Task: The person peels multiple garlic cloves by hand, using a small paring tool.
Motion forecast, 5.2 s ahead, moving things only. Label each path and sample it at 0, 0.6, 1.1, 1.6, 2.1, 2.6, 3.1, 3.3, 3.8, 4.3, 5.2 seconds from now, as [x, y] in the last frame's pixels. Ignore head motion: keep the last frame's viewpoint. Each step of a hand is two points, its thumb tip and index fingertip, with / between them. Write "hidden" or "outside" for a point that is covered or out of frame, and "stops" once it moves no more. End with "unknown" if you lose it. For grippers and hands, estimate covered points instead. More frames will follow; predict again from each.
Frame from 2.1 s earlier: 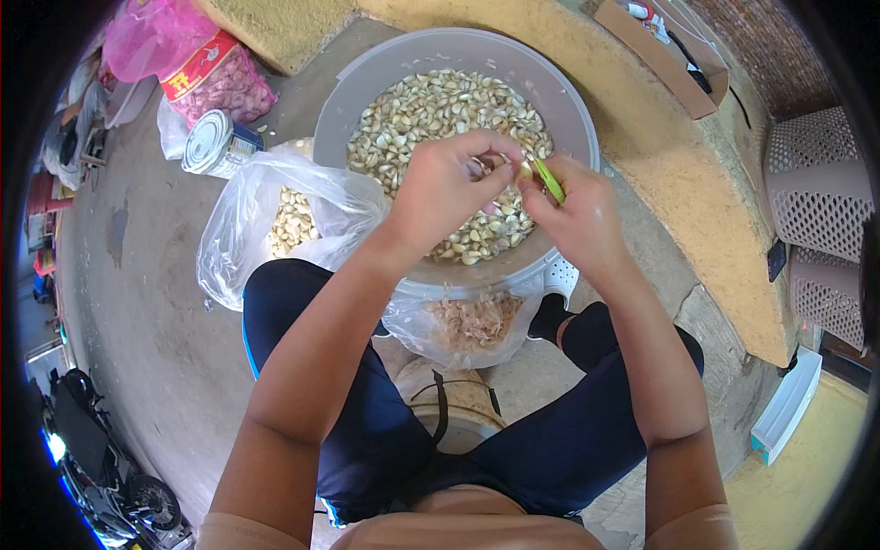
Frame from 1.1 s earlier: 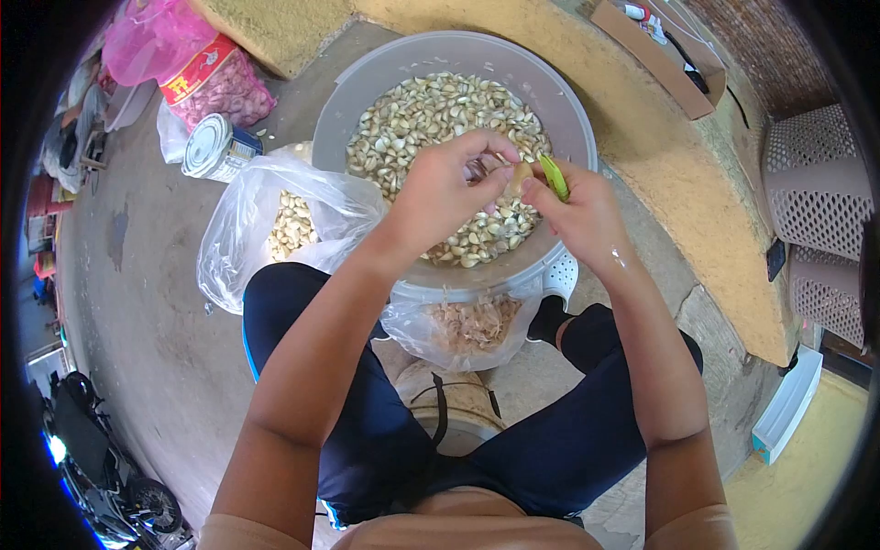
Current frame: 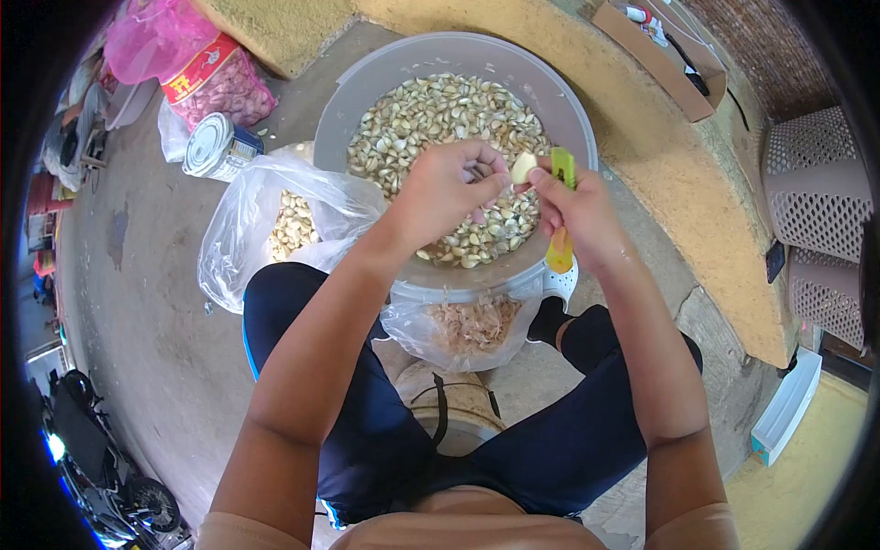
green and yellow utility knife: [561, 206] [560, 215] [548, 225] [555, 224] [554, 228] [552, 232] [550, 231] [548, 233] [537, 245] [491, 252] [524, 252]
pale garlic clove: [523, 168] [523, 173] [512, 179] [517, 181] [513, 195] [508, 211] [504, 212] [503, 214] [492, 233] hidden hidden
scraps of garlic skin: [476, 172] [475, 182] [464, 176] [454, 169] [453, 183] [450, 203] hidden hidden hidden hidden hidden
left hand: [506, 181]/[502, 180] [508, 195]/[507, 192] [500, 190]/[494, 189] [486, 177]/[482, 174] [479, 200]/[479, 185] [464, 223]/[466, 217] [413, 224]/[413, 216] [322, 208]/[317, 204] [388, 298]/[388, 290] [462, 332]/[458, 329] [467, 333]/[471, 321]
right hand: [530, 171]/[521, 178] [534, 178]/[532, 178] [527, 183]/[523, 187] [530, 187]/[524, 187] [523, 195]/[517, 191] [515, 215]/[518, 205] [513, 218]/[512, 202] [511, 221]/[513, 205] [498, 234]/[498, 224] [484, 274]/[490, 265] [513, 271]/[514, 255]

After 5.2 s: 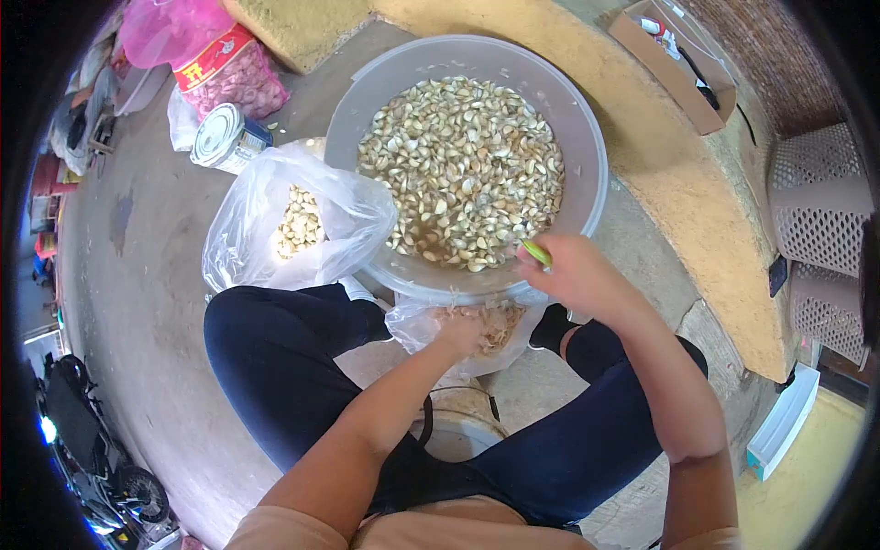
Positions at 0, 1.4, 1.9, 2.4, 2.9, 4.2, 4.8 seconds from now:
green and yellow utility knife: [538, 254] [566, 255] [567, 253] [569, 252] [582, 258] [581, 258] [549, 227]
left hand: [471, 337]/[476, 324] [475, 336]/[479, 334] [482, 343]/[486, 339] [487, 349]/[488, 344] [479, 262]/[480, 257] [489, 233]/[491, 226] [507, 234]/[512, 223]
right hand: [526, 273]/[526, 258] [563, 277]/[567, 256] [564, 276]/[566, 253] [563, 272]/[566, 252] [583, 275]/[588, 264] [581, 271]/[585, 260] [528, 246]/[526, 235]

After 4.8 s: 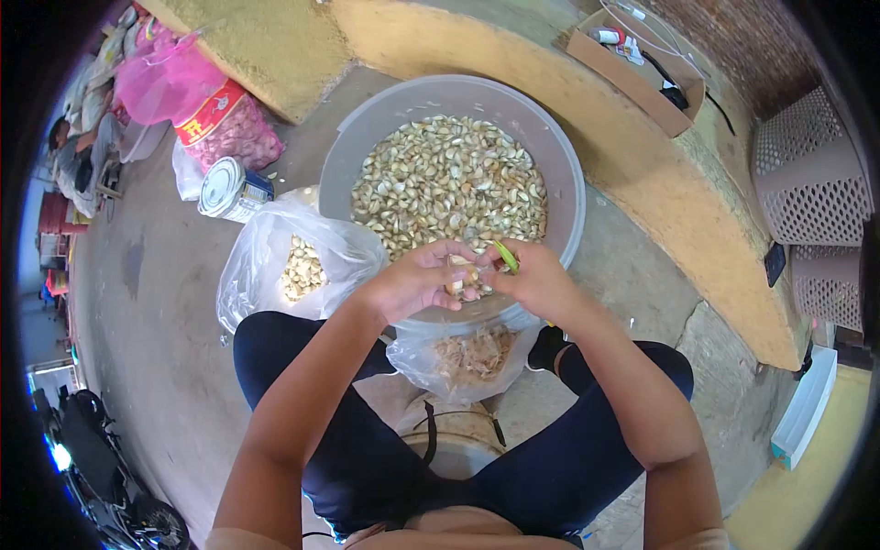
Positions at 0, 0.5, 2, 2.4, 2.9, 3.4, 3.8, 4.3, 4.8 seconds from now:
green and yellow utility knife: [507, 257] [494, 310] [475, 293] [480, 287] [488, 279] [504, 274] [504, 276] [517, 265] [498, 273]
handful of garlic cloves: [465, 278] [441, 309] hidden [454, 292] [456, 277] [453, 273] [454, 275] [456, 279] [453, 287]
left hand: [466, 269]/[474, 258] [430, 284]/[445, 285] [443, 267]/[467, 268] [449, 273]/[464, 266] [463, 286]/[468, 261] [457, 289]/[461, 256] [467, 299]/[464, 256] [462, 297]/[466, 260] [454, 295]/[462, 263]
right hand: [488, 278]/[489, 267] [465, 329]/[477, 304] [463, 301]/[472, 288] [465, 299]/[474, 289] [473, 291]/[482, 280] [480, 275]/[489, 274] [472, 284]/[479, 286] [493, 268]/[497, 269] [478, 285]/[491, 268]

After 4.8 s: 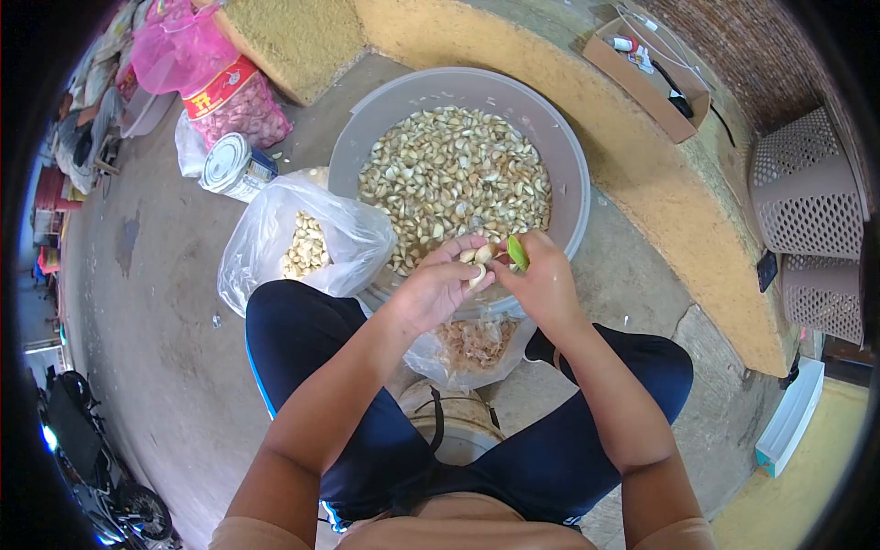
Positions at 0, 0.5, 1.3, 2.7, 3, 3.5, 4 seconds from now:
green and yellow utility knife: [518, 253] [516, 256] [493, 333] [493, 331] [520, 296] [510, 265] [514, 282]
handful of garlic cloves: [476, 263] [478, 268] [457, 267] [468, 270] [466, 267] [463, 262] [463, 260]
left hand: [478, 270]/[485, 241] [480, 275]/[485, 251] [452, 251]/[464, 243] [470, 251]/[474, 250] [469, 255]/[468, 248] [463, 255]/[470, 246] [467, 246]/[480, 247]
right hand: [499, 263]/[512, 248] [506, 263]/[515, 258] [506, 339]/[506, 336] [505, 345]/[506, 333] [504, 301]/[511, 295] [495, 275]/[504, 270] [500, 263]/[492, 273]

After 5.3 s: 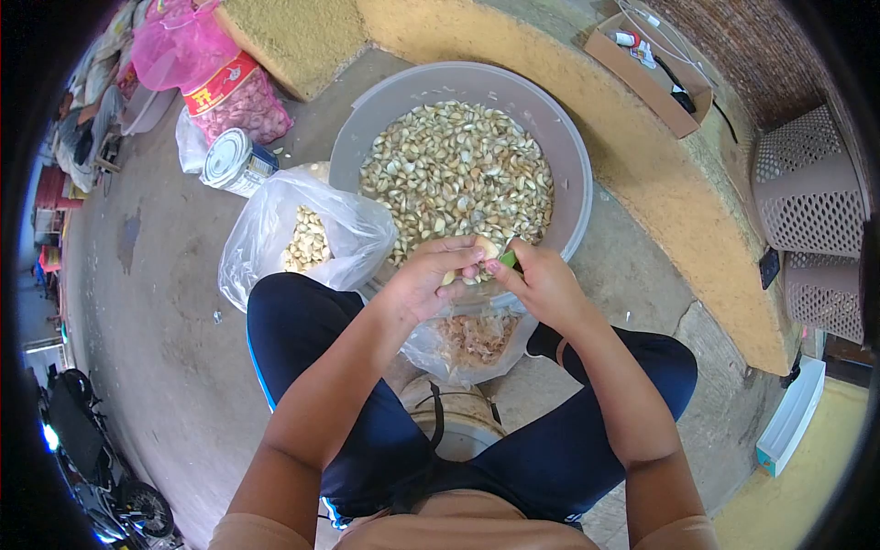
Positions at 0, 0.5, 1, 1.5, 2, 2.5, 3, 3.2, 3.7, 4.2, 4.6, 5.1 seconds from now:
green and yellow utility knife: [509, 260] [513, 251] [519, 247] stops
right hand: [490, 268]/[513, 268] [490, 262]/[517, 262] [501, 250]/[523, 257] [497, 258]/[515, 269] [493, 256]/[508, 254] [504, 250]/[510, 253] [499, 257]/[512, 261] stops

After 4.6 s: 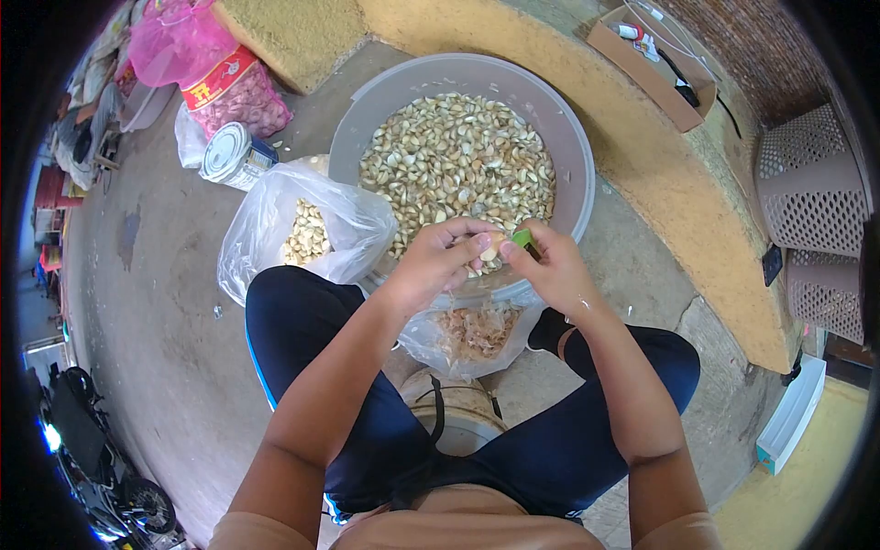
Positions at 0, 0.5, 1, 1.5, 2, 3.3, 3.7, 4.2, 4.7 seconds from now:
left hand: [486, 236]/[495, 233] [489, 242]/[494, 238] [489, 241]/[494, 235] [492, 242]/[497, 236] [493, 245]/[497, 240] [495, 251]/[492, 238] [492, 251]/[488, 237] [496, 251]/[498, 248] [495, 247]/[502, 251]

